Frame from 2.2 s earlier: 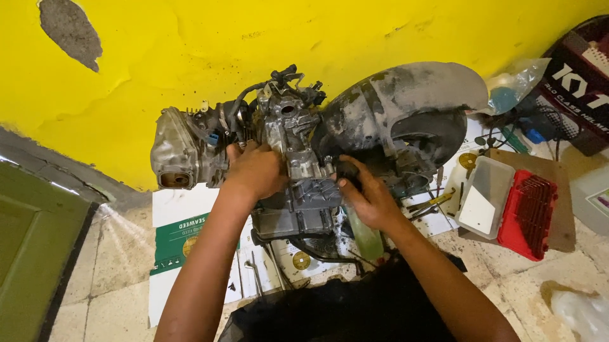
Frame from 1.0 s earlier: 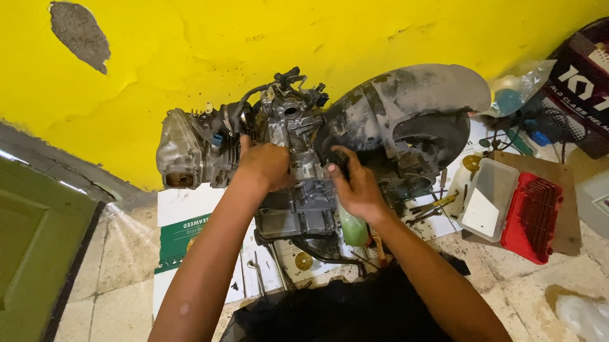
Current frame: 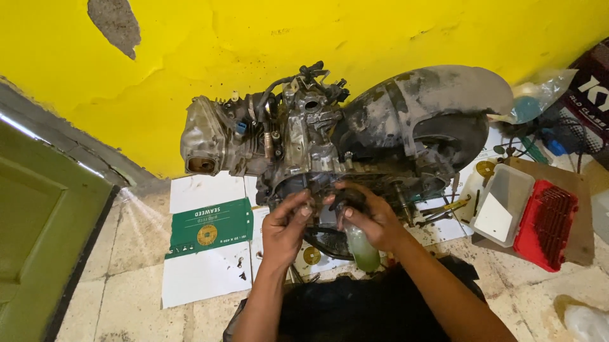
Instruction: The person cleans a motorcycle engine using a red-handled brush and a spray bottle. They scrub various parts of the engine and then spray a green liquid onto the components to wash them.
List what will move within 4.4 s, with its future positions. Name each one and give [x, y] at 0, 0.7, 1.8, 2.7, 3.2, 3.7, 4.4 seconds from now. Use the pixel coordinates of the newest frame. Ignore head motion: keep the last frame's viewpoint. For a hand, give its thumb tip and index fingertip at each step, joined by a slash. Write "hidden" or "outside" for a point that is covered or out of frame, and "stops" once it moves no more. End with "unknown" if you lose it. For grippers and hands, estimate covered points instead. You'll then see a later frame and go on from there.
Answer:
spray bottle with green liquid: [359, 237] [359, 244] [355, 246] [339, 233] [330, 240] [313, 251] [281, 265]
left hand: [306, 209]/[305, 194] [311, 213]/[308, 204] [328, 219]/[327, 202] [347, 238]/[331, 190] [337, 229]/[316, 202] [317, 238]/[295, 214] [280, 258]/[258, 240]
right hand: [346, 209]/[336, 186] [344, 224]/[332, 201] [348, 218]/[330, 211] [343, 207]/[336, 181] [320, 227]/[316, 194] [326, 252]/[320, 216] [386, 264]/[387, 262]

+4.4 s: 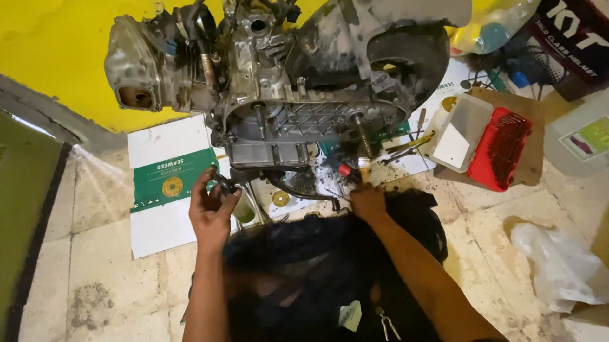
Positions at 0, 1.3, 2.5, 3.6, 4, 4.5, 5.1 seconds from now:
spray bottle with green liquid: [238, 201] [172, 215] [155, 219] stops
thin metal pick tool: hidden [358, 173] [355, 181] [352, 180] [301, 185] [297, 189] [293, 192]
red-handled paint brush: [364, 173] [377, 177] stops
left hand: [236, 194]/[210, 177] [162, 205]/[138, 203] [211, 236]/[204, 231] [241, 205]/[238, 199] [270, 192]/[270, 184] stops
right hand: [353, 201]/[354, 200] [366, 183]/[365, 180] [354, 185]/[357, 181] [355, 180]/[354, 180] [327, 180]/[318, 180] [321, 185]/[311, 185] [319, 191]/[311, 194]

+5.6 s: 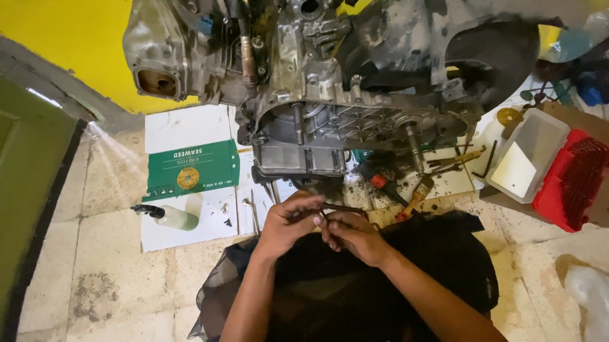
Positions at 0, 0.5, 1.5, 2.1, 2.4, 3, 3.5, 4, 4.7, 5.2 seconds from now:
thin metal pick tool: [324, 219] [326, 209] [330, 198] [322, 197] [317, 200] [322, 200] [321, 201] [324, 178] [317, 147] [315, 148]
left hand: [319, 219]/[318, 200] [225, 205]/[221, 200] [229, 213]/[222, 217] [262, 199]/[260, 188] [292, 185]/[289, 175] [302, 186]/[300, 177] [304, 185]/[305, 177] [320, 179]/[310, 152] [315, 143]/[308, 149] [315, 133]/[310, 154]
right hand: [331, 224]/[322, 225] [340, 217]/[330, 219] [345, 209]/[337, 211] [338, 207]/[330, 214] [333, 209]/[324, 215] [336, 209]/[328, 217] [339, 210]/[329, 212] [331, 189]/[318, 191] [320, 144]/[313, 149] [319, 140]/[313, 156]

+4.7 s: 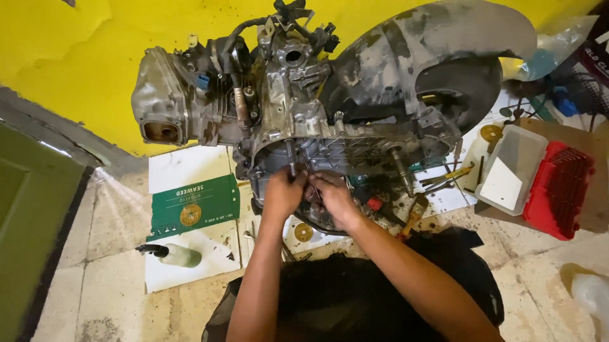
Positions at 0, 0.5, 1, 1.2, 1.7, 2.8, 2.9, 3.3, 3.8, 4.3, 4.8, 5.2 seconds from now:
left hand: [308, 175]/[303, 181] [308, 166]/[305, 185] [307, 165]/[304, 183] [306, 165]/[302, 182] [309, 165]/[304, 182] [309, 165]/[303, 174] [308, 167]/[302, 174] [310, 164]/[303, 173] stops
right hand: [314, 176]/[307, 181] [312, 172]/[308, 187] [317, 206]/[317, 207] [325, 202]/[327, 206] [306, 208]/[315, 205] [323, 211]/[323, 206] [323, 209]/[325, 204] [307, 205]/[316, 202] [307, 205]/[316, 197] [312, 210]/[315, 197] [310, 206]/[317, 207] [307, 204]/[317, 201]

